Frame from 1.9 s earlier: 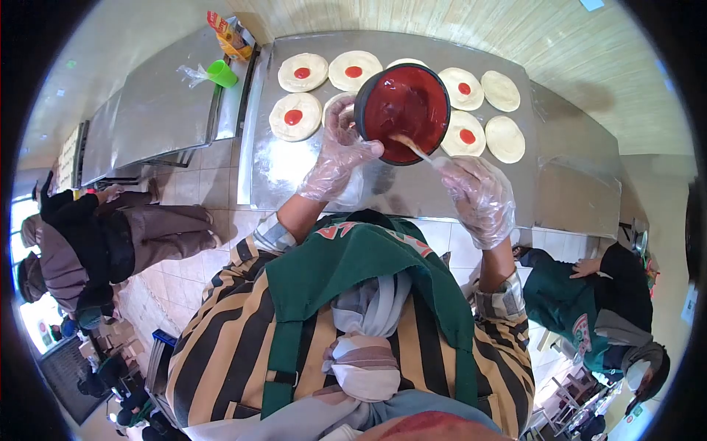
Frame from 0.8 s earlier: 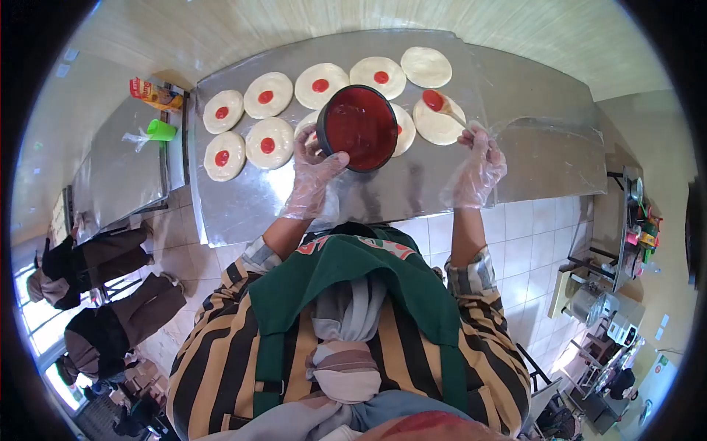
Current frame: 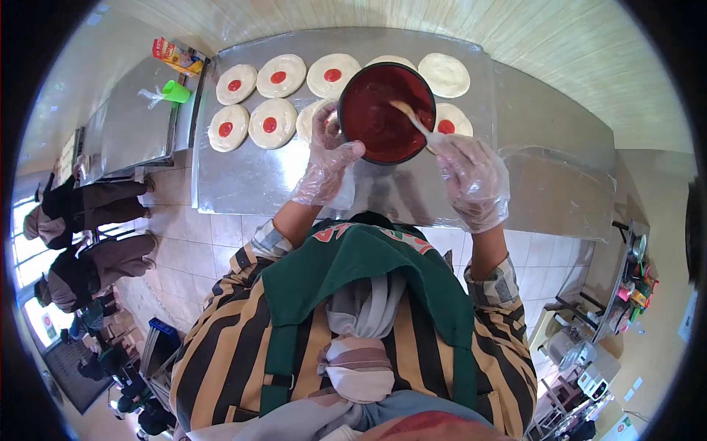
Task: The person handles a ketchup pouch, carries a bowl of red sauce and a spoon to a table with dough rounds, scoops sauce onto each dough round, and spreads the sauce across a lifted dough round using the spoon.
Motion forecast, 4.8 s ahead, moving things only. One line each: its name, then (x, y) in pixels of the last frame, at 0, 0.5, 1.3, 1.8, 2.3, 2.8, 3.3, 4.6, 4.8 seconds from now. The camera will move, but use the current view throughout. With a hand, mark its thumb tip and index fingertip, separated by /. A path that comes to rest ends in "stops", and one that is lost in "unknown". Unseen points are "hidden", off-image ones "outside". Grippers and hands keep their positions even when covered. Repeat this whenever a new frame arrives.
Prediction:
black and red bowl with ketchup remnants: (387, 112) (398, 121) (417, 135) (386, 120) (361, 135) (362, 148) (340, 169) (540, 214) (552, 230)
wooden spoon: (416, 121) (413, 154) (420, 142) (486, 64) (469, 57) (473, 74) (462, 77) (535, 232) (552, 246)
left hand: (364, 148)/(334, 102) (376, 159)/(340, 99) (407, 169)/(370, 113) (363, 144)/(341, 127) (342, 161)/(320, 147) (342, 167)/(326, 152) (324, 185)/(312, 167) (533, 209)/(534, 196) (543, 222)/(544, 210)
right hand: (442, 159)/(436, 140) (442, 184)/(437, 171) (463, 152)/(447, 145) (511, 84)/(502, 79) (480, 69)/(479, 64) (489, 76)/(484, 77) (470, 81)/(471, 80) (531, 250)/(533, 248) (544, 263)/(547, 261)

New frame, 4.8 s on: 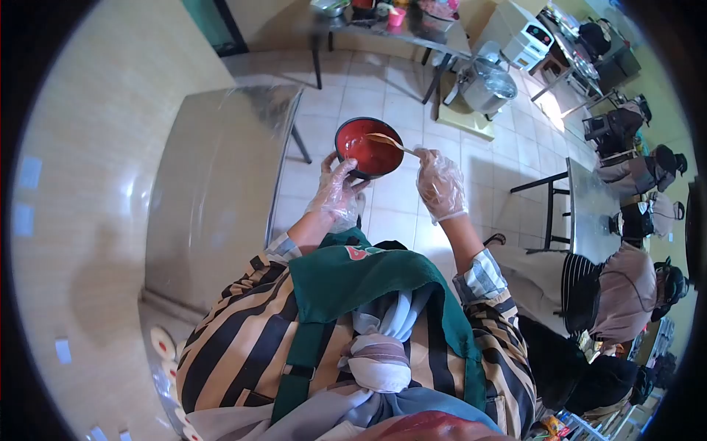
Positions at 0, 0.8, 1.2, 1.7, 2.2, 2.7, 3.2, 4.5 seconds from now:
black and red bowl with ketchup remnants: (369, 148) (433, 53) (420, 17) outside outside outside outside hidden
wooden spoon: (395, 144) (453, 81) (452, 33) (451, 9) (447, 6) outside outside hidden
black bowl full of dark red sauce: hidden (333, 29) (333, 29) (333, 29) (333, 29) (333, 29) (337, 29) outside
white plastic spoon: hidden (348, 21) (348, 21) (348, 21) (348, 21) (348, 21) (348, 21) outside
left hand: (355, 162)/(337, 153) (417, 65)/(395, 61) (410, 34)/(388, 31) outside (372, 11)/(377, 10) (331, 19)/(325, 24) (330, 21)/(329, 22) outside
right hand: (425, 162)/(421, 153) (474, 84)/(468, 85) (464, 30)/(467, 35) (462, 9)/(462, 12) (460, 5)/(457, 8) outside outside/(398, 1) outside

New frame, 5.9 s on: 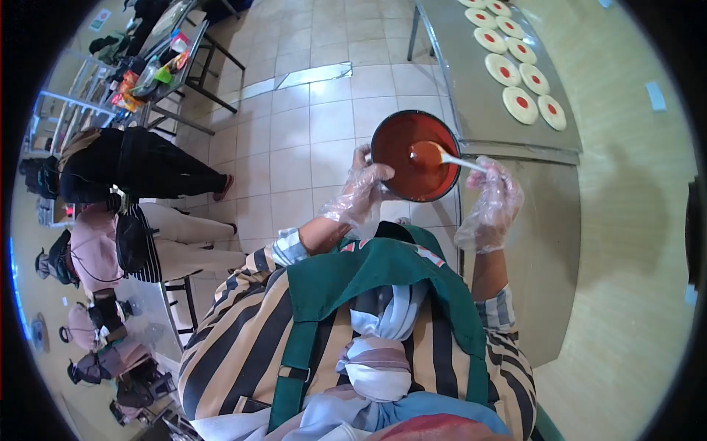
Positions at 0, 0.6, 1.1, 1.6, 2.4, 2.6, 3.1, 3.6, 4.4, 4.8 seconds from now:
black bowl full of dark red sauce: (415, 155) (410, 25) (473, 14) (496, 10) (511, 4) (504, 1) (507, 4) (528, 9) (538, 19) (544, 21)
white plastic spoon: (451, 159) (442, 37) (535, 64) (549, 56) (537, 26) (549, 30) (546, 21) (550, 28) (576, 39) (565, 37)
left hand: (391, 169)/(384, 145) (390, 31)/(390, 32) (454, 14)/(455, 18) (478, 7)/(476, 12) (493, 1)/(491, 4) outside/(487, 4) (492, 1)/(488, 6) (513, 6)/(509, 8) (525, 15)/(519, 17) (530, 18)/(524, 18)
right hand: (491, 173)/(482, 164) (476, 45)/(469, 43) (552, 74)/(548, 74) (550, 57)/(552, 58) (561, 33)/(556, 32) (567, 36)/(563, 36) (558, 26)/(559, 25) (567, 35)/(565, 34) (584, 43)/(583, 43) (580, 42)/(577, 42)

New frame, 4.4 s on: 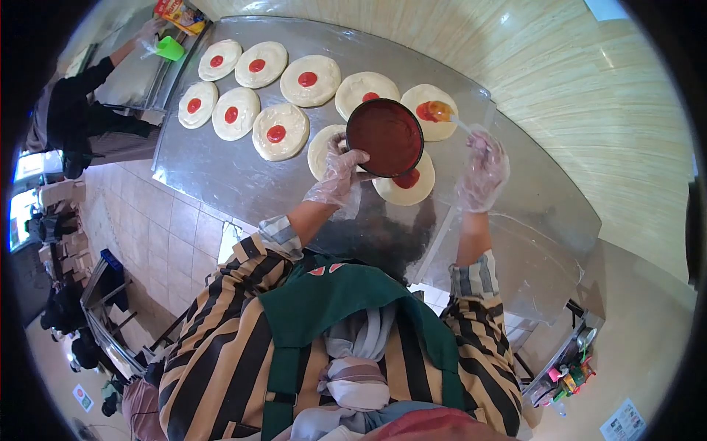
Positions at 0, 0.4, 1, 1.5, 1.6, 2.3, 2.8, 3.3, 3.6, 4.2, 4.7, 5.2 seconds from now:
black bowl full of dark red sauce: (384, 138) (395, 136) (378, 141) (361, 153) (355, 157) (297, 193) (298, 194) (298, 202) (296, 203) (309, 201) (311, 194) (306, 199)
white plastic spoon: (456, 120) (441, 142) (443, 115) (386, 159) (384, 162) (348, 164) (315, 201) (341, 195) (346, 179) (332, 214) (357, 196) (378, 152)
left hand: (366, 155)/(348, 133) (375, 153)/(357, 128) (359, 160)/(344, 135) (343, 174)/(326, 151) (336, 179)/(319, 155) (286, 217)/(272, 198) (284, 220)/(270, 199) (286, 229)/(270, 205) (284, 230)/(268, 208) (292, 229)/(274, 201) (292, 225)/(275, 192) (288, 230)/(272, 198)
right hand: (479, 140)/(474, 133) (473, 152)/(467, 147) (450, 124)/(452, 119) (401, 169)/(400, 162) (408, 170)/(403, 164) (366, 171)/(365, 163) (336, 205)/(329, 200) (381, 193)/(371, 190) (367, 184)/(365, 178) (348, 221)/(343, 216) (403, 210)/(392, 201) (393, 156)/(393, 144)

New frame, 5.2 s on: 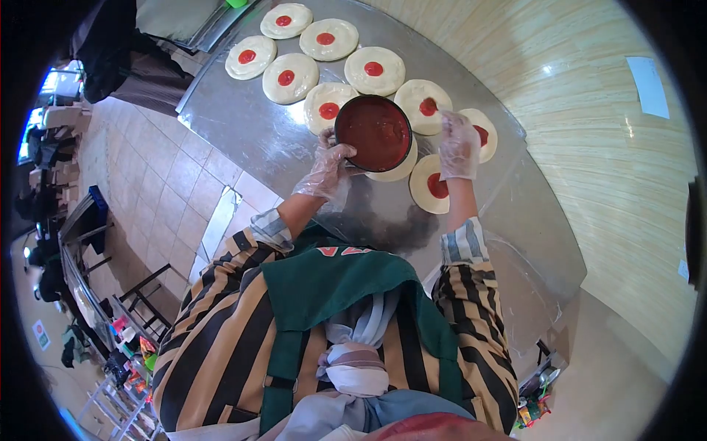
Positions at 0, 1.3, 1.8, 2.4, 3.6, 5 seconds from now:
black bowl full of dark red sauce: (373, 133) (368, 140) (361, 138) (307, 115) (298, 114) (332, 101)
white plastic spoon: (441, 112) (438, 112) (390, 139) (348, 119) (335, 120) (364, 102)
left hand: (353, 151)/(338, 129) (349, 156)/(333, 137) (341, 153)/(328, 131) (285, 129)/(280, 111) (277, 125)/(274, 109) (311, 110)/(304, 97)
right hand: (452, 117)/(453, 110) (446, 116)/(446, 113) (405, 158)/(404, 147) (384, 134)/(376, 128) (369, 125)/(360, 123) (393, 114)/(385, 109)

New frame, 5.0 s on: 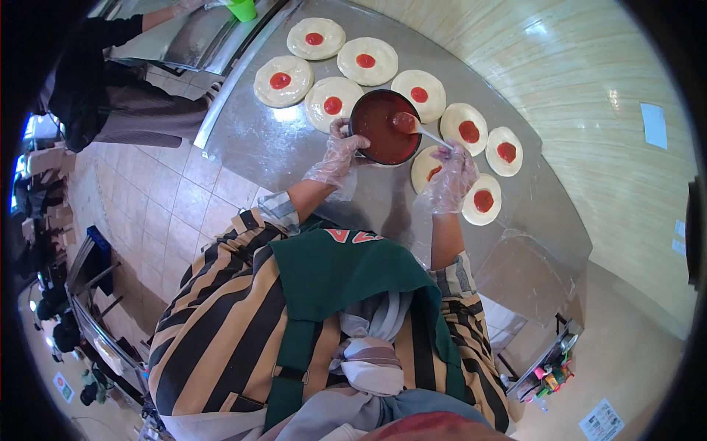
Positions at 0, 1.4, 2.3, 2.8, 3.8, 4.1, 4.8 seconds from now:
black bowl full of dark red sauce: (386, 128) (392, 114) (373, 117) (335, 123) (306, 131) (312, 129) (306, 132)
white plastic spoon: (425, 133) (440, 121) (407, 114) (377, 118) (335, 126) (353, 125) (352, 103)
left hand: (367, 142)/(348, 121) (376, 128)/(356, 109) (360, 134)/(336, 117) (323, 143)/(301, 131) (293, 155)/(276, 141) (300, 150)/(280, 137) (294, 155)/(275, 143)
right hand: (458, 148)/(449, 141) (472, 132)/(463, 128) (424, 126)/(420, 121) (412, 125)/(403, 119) (349, 124)/(348, 122) (387, 116)/(377, 116) (366, 112)/(362, 106)

